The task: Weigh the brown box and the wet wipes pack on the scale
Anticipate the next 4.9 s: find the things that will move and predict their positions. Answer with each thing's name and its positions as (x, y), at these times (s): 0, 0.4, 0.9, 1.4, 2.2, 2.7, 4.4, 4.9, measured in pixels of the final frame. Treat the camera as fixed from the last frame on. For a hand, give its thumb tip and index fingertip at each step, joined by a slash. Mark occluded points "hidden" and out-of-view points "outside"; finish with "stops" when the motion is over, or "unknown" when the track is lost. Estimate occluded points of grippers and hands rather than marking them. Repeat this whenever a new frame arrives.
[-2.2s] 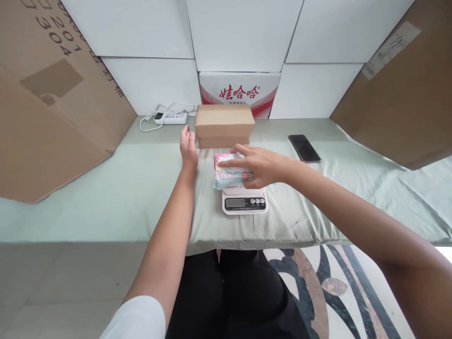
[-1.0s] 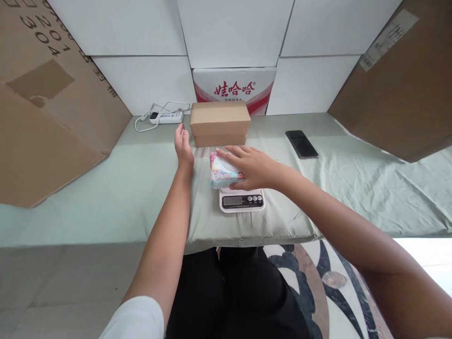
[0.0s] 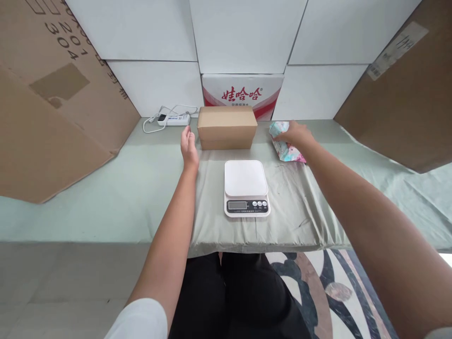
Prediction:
small brown cardboard box: (227, 127) (227, 127) (225, 127) (254, 147) (254, 161) (252, 161) (217, 127) (224, 128)
left hand: (190, 131)/(190, 124) (193, 131)/(193, 125) (194, 130)/(199, 126) (205, 177)/(210, 155) (209, 192)/(211, 167) (199, 188)/(199, 164) (188, 133)/(191, 130) unknown
right hand: (272, 141)/(288, 130) (266, 131)/(281, 118) (250, 123)/(249, 113) (290, 170)/(310, 138) (289, 183)/(294, 154) (301, 181)/(308, 152) (245, 115)/(241, 116) (245, 124)/(246, 119)

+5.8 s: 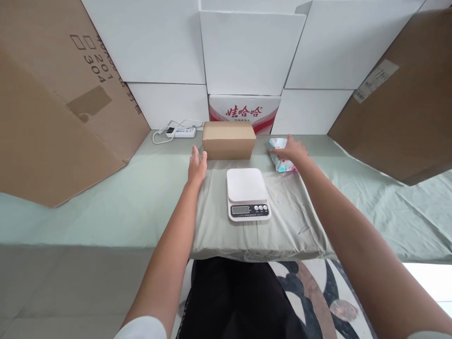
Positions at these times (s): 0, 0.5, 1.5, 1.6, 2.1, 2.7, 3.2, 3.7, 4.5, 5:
pastel wet wipes pack: (282, 154) (286, 158) (247, 179) (247, 179) (248, 178) (248, 178) (248, 178) (246, 179) (287, 159) (285, 160)
right hand: (270, 153)/(287, 138) (283, 154)/(285, 154) (252, 189)/(231, 167) (252, 189)/(230, 168) (274, 189)/(283, 160) (265, 213)/(268, 218) (278, 199)/(284, 187) (246, 192)/(230, 162) (279, 154)/(291, 146) (272, 157)/(288, 146)

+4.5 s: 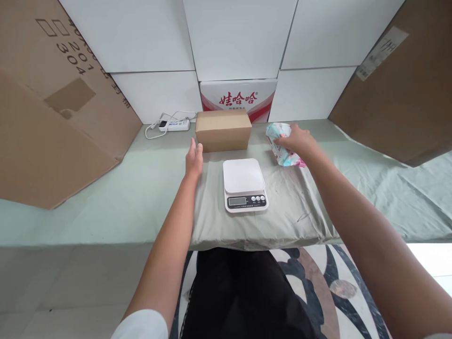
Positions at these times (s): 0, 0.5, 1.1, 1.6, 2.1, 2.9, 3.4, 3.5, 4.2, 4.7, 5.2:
small brown cardboard box: (223, 130) (223, 130) (223, 130) (247, 140) (251, 158) (251, 158) (247, 155) (244, 150) (223, 130) stops
left hand: (200, 141)/(192, 137) (201, 141)/(195, 136) (200, 138)/(200, 133) (204, 171)/(206, 153) (208, 194)/(210, 173) (189, 188)/(195, 171) (204, 188)/(208, 170) (198, 183)/(203, 164) (199, 137)/(202, 136) (185, 138)/(181, 133) (187, 138)/(184, 133)
right hand: (277, 142)/(289, 133) (269, 145)/(286, 132) (242, 126)/(247, 118) (283, 162)/(294, 133) (284, 179)/(294, 153) (298, 178)/(304, 153) (290, 178)/(293, 152) (288, 173)/(290, 146) (245, 131)/(249, 124) (271, 128)/(282, 114) (275, 143)/(279, 140)

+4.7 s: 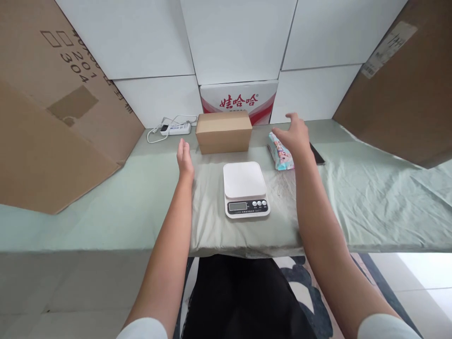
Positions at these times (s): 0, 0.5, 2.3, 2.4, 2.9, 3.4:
pastel wet wipes pack: (282, 151) (283, 150) (244, 173) stops
right hand: (271, 131)/(283, 116) (276, 145)/(280, 143) (294, 155)/(310, 151) (294, 154)/(312, 150) (293, 151)/(311, 146) (293, 150)/(310, 144)

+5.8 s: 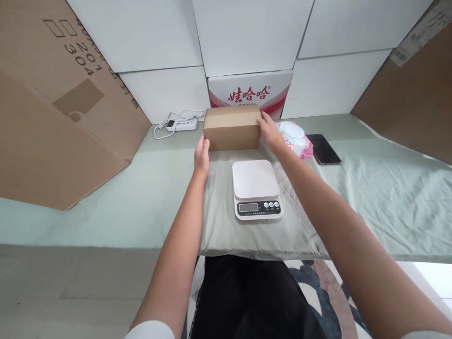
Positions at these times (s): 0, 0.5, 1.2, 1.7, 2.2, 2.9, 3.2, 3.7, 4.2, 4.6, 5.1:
small brown cardboard box: (232, 128) (249, 121) (266, 160) (264, 163) (260, 164) (259, 164) (257, 162) (259, 161) (235, 122) (237, 128) (235, 130)
white digital kitchen scale: (256, 190) (256, 190) (256, 190) (256, 190) (251, 205) (250, 201) (251, 201) (253, 194) stops
left hand: (207, 138)/(207, 130) (205, 150)/(205, 136) (221, 197)/(217, 178) (214, 195)/(210, 175) (211, 189)/(208, 172) (211, 189)/(209, 172) (211, 188)/(208, 171) (213, 189)/(211, 168) (200, 126)/(203, 125) (207, 136)/(204, 132) (196, 136)/(190, 133)
right hand: (255, 118)/(258, 112) (288, 132)/(293, 106) (307, 176)/(311, 149) (327, 183)/(331, 162) (279, 225)/(275, 212) (266, 216)/(270, 196) (265, 215)/(268, 193) (276, 191)/(291, 165) (252, 136)/(269, 112) (256, 136)/(270, 118) (274, 144)/(286, 124)

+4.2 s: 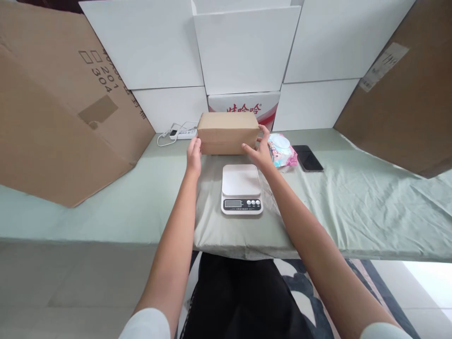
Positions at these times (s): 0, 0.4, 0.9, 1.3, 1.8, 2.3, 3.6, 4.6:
pastel wet wipes pack: (282, 151) (282, 151) (277, 150) (278, 152) (250, 159) (237, 175) (239, 176) (279, 152)
left hand: (199, 136)/(202, 134) (206, 144)/(203, 141) (196, 144)/(190, 141) (194, 147)/(189, 142) (192, 146)/(188, 143) (192, 148)/(189, 143) (193, 147)/(189, 143) (196, 145)/(193, 141)
right hand: (243, 144)/(258, 125) (248, 145)/(260, 130) (264, 153)/(275, 136) (272, 151)/(279, 139) (254, 158)/(244, 140) (241, 183)/(223, 163) (238, 190)/(220, 161) (263, 141)/(273, 133)

